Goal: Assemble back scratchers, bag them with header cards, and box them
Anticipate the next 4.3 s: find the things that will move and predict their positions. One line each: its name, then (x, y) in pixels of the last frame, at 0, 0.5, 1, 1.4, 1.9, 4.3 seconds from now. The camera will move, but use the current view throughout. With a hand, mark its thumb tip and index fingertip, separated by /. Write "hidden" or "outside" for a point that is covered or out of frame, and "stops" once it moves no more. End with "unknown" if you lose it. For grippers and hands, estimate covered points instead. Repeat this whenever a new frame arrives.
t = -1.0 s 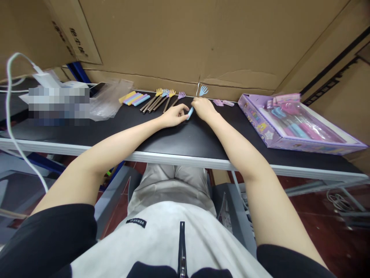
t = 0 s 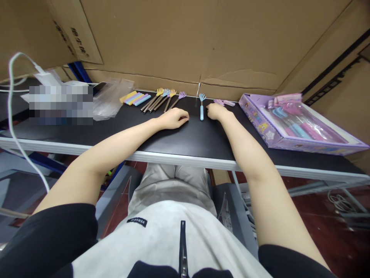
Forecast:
blue telescopic back scratcher: (202, 107) (202, 107) (201, 106) (201, 107) (204, 105) (188, 89)
left hand: (186, 120)/(187, 123) (184, 119)/(186, 122) (177, 118)/(181, 118) (191, 116)/(190, 117) unknown
right hand: (210, 112)/(208, 111) (210, 112)/(207, 111) (204, 112)/(198, 103) (202, 114)/(204, 111) (205, 112)/(205, 109) (209, 75)/(208, 88)

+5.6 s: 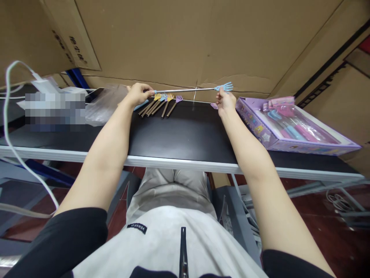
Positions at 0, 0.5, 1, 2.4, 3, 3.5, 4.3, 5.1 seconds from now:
blue telescopic back scratcher: (184, 90) (187, 90) (186, 94) (190, 95) (186, 100) (182, 104) (197, 112) (203, 111)
left hand: (156, 91)/(154, 95) (154, 93)/(155, 95) (177, 96)/(177, 98) (182, 98)/(181, 100) (182, 104)/(180, 106) (182, 102)/(177, 110) (181, 112)/(182, 115) (180, 111)/(180, 114)
right hand: (220, 80)/(219, 90) (222, 80)/(221, 90) (198, 83)/(199, 93) (196, 85)/(201, 93) (191, 87)/(196, 97) (178, 101)/(182, 108) (194, 112)/(195, 109) (204, 110)/(204, 109)

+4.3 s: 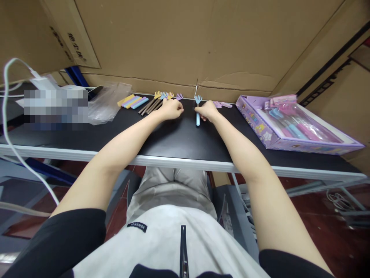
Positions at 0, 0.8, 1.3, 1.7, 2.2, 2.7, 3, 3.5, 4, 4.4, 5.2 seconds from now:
blue telescopic back scratcher: (198, 110) (204, 109) (205, 108) (204, 108) (205, 108) (205, 108) (205, 113) stops
long clear plastic bag: hidden hidden hidden hidden (116, 100) (116, 93) (141, 75) (149, 75) (155, 87) (156, 87) (160, 89)
left hand: (182, 111)/(182, 114) (180, 110)/(180, 113) (166, 92)/(165, 95) unknown
right hand: (195, 110)/(196, 108) (204, 108)/(205, 108) (206, 102)/(206, 102) (205, 101)/(206, 101) (204, 102)/(205, 102) (203, 103)/(202, 103) (184, 99)/(185, 102) (180, 103)/(182, 99) (189, 96)/(193, 97) (191, 99)/(192, 95) (193, 99)/(192, 96)

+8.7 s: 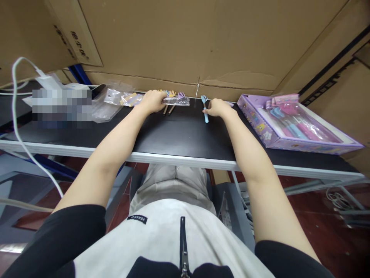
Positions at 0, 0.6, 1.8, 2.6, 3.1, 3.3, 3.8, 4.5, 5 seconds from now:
blue telescopic back scratcher: (205, 109) (205, 109) (198, 102) (184, 105) (177, 104) (174, 105) (171, 104) (166, 104) (164, 104)
long clear plastic bag: (147, 100) (145, 99) (145, 99) (149, 101) (150, 101) (151, 101) (154, 102) stops
left hand: (162, 103)/(165, 103) (160, 103)/(163, 103) (161, 103)/(163, 103) (166, 106)/(168, 105) (168, 105)/(170, 105) (168, 106)/(171, 105) (169, 107)/(173, 106) (168, 105)/(171, 105) (170, 107)/(175, 107)
right hand: (205, 111)/(207, 109) (211, 115)/(212, 111) (204, 103)/(209, 102) (195, 105)/(198, 104) (189, 107)/(191, 105) (188, 108)/(190, 107) (186, 110)/(189, 108) (188, 110)/(188, 110) (181, 110)/(188, 110)

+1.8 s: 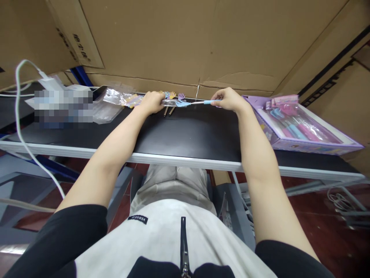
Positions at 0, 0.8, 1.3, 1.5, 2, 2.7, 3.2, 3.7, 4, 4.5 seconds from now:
blue telescopic back scratcher: (198, 103) (185, 106) (178, 106) (175, 106) (172, 105) (167, 105) (165, 105) (164, 105) (164, 104) (166, 100)
long clear plastic bag: (146, 100) (150, 102) (151, 102) (152, 102) (155, 103) (155, 102) (157, 104) (157, 103) (157, 103) (161, 97)
left hand: (162, 105)/(164, 105) (166, 107)/(169, 106) (168, 106)/(171, 106) (168, 107)/(172, 106) (170, 108)/(174, 107) (168, 106)/(172, 106) (171, 108)/(176, 108) (171, 109)/(175, 109) (171, 109)/(175, 108) (174, 104)/(180, 106)
right hand: (205, 104)/(210, 103) (196, 106)/(198, 105) (190, 108)/(192, 106) (189, 109)/(191, 108) (186, 111)/(190, 109) (189, 111)/(189, 111) (181, 111)/(188, 111) (178, 110)/(185, 113) (176, 111)/(185, 113) (179, 115)/(185, 117)

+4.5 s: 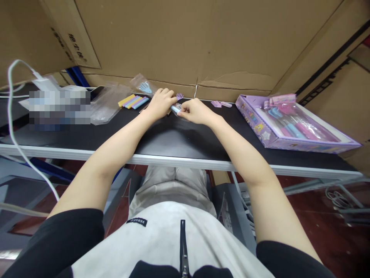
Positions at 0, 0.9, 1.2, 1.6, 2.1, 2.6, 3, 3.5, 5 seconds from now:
blue telescopic back scratcher: (162, 100) (182, 111) (183, 112) (182, 114) (178, 113) stops
long clear plastic bag: (158, 97) (182, 113) (182, 114) (182, 116) (177, 115) stops
left hand: (172, 104)/(178, 105) (182, 117)/(186, 113) (184, 121)/(188, 116) (176, 118)/(186, 116) (174, 115)/(182, 116) stops
right hand: (177, 115)/(182, 117) (190, 101)/(194, 105) (203, 105)/(205, 107) (207, 116)/(208, 119) (226, 111)/(223, 108) unknown

